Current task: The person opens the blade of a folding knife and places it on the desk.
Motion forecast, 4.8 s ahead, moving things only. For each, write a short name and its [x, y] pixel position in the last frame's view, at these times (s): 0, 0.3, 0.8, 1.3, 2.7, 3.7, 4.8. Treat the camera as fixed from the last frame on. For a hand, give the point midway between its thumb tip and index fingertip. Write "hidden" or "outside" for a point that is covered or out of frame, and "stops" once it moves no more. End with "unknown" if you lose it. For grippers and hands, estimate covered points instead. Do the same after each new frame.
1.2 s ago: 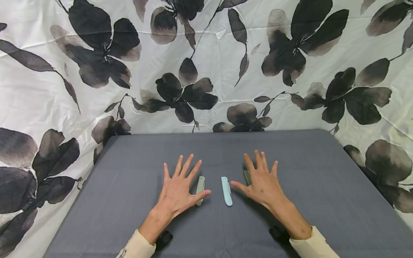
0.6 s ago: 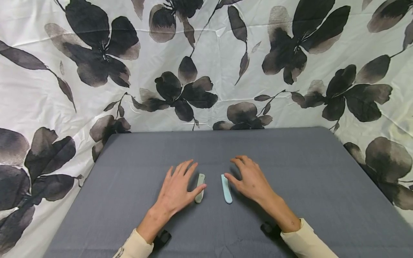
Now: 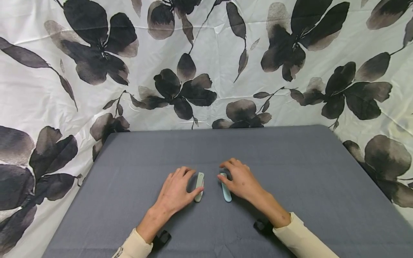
pale green folding knife: [200, 186] [200, 186] [200, 186] [200, 186] [201, 179] [196, 176] [193, 179]
left hand: [205, 181] [204, 184] [204, 189] [204, 190] [207, 184] [201, 175] [198, 177]
right hand: [223, 173] [219, 174] [214, 175] [210, 174] [206, 168] [202, 168] [204, 172]

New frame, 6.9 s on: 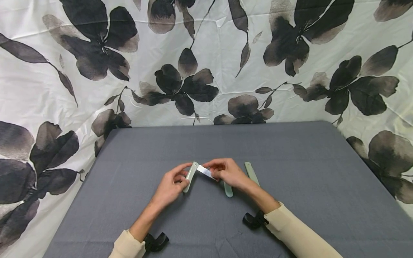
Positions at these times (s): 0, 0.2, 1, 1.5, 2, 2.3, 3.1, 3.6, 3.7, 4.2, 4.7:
pale green folding knife: [192, 174] [191, 173] [192, 175] [193, 179] [194, 180] [195, 181] [197, 185] [198, 183] [198, 181] stops
left hand: [195, 174] [195, 174] [196, 175] [197, 179] [197, 182] [198, 183] [199, 186] [200, 185] [200, 184] [204, 186] [204, 188]
right hand: [213, 171] [212, 170] [214, 169] [215, 171] [215, 171] [216, 170] [216, 172] [214, 163] [213, 162] [214, 156] [212, 156]

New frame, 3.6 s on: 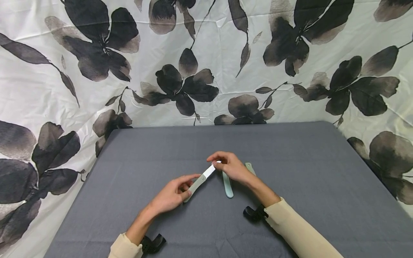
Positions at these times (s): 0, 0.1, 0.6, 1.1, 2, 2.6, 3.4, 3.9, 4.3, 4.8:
pale green folding knife: [199, 182] [200, 180] [205, 177] [203, 177] [198, 181] [200, 178] [203, 166] stops
left hand: [201, 184] [201, 184] [205, 186] [205, 188] [202, 189] [207, 182] [221, 184] [226, 189] [227, 189] [229, 190]
right hand: [215, 163] [214, 161] [215, 156] [213, 156] [207, 160] [212, 160] [227, 167] [230, 171] stops

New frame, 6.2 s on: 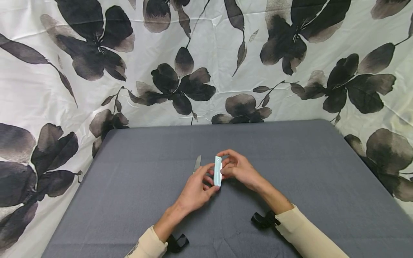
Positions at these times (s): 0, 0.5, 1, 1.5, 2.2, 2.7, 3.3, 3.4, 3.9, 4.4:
light blue folding knife: [217, 171] [215, 176] [214, 176] [212, 177] [212, 173] [211, 172] [211, 172] [211, 172] [210, 174] [209, 175]

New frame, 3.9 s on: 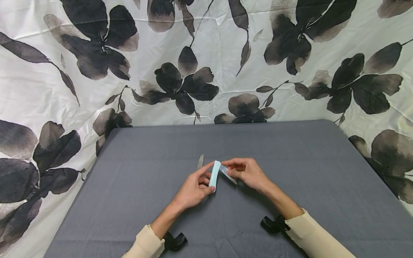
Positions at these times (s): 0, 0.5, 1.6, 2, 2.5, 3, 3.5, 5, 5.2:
light blue folding knife: [215, 173] [213, 175] [214, 180] [215, 181] [216, 183] [217, 186] [216, 189] [220, 191] [219, 191]
left hand: [220, 176] [218, 177] [219, 183] [219, 185] [219, 187] [219, 190] [218, 191] [220, 194] [220, 194]
right hand: [230, 169] [230, 170] [232, 172] [233, 173] [234, 175] [234, 177] [234, 178] [235, 181] [235, 181]

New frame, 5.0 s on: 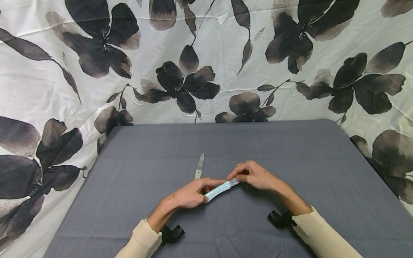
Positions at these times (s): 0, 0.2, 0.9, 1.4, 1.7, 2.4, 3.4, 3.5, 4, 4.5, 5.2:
light blue folding knife: [222, 188] [222, 189] [226, 178] [224, 178] [222, 178] [221, 179] [219, 175] [219, 170] stops
left hand: [221, 192] [221, 192] [228, 184] [228, 185] [226, 186] [227, 188] [228, 180] [230, 180] [239, 182] [244, 185] [247, 185]
right hand: [236, 179] [236, 180] [238, 159] [237, 154] [235, 155] [230, 157] [232, 158] [234, 159] [249, 157] [252, 162] [252, 167]

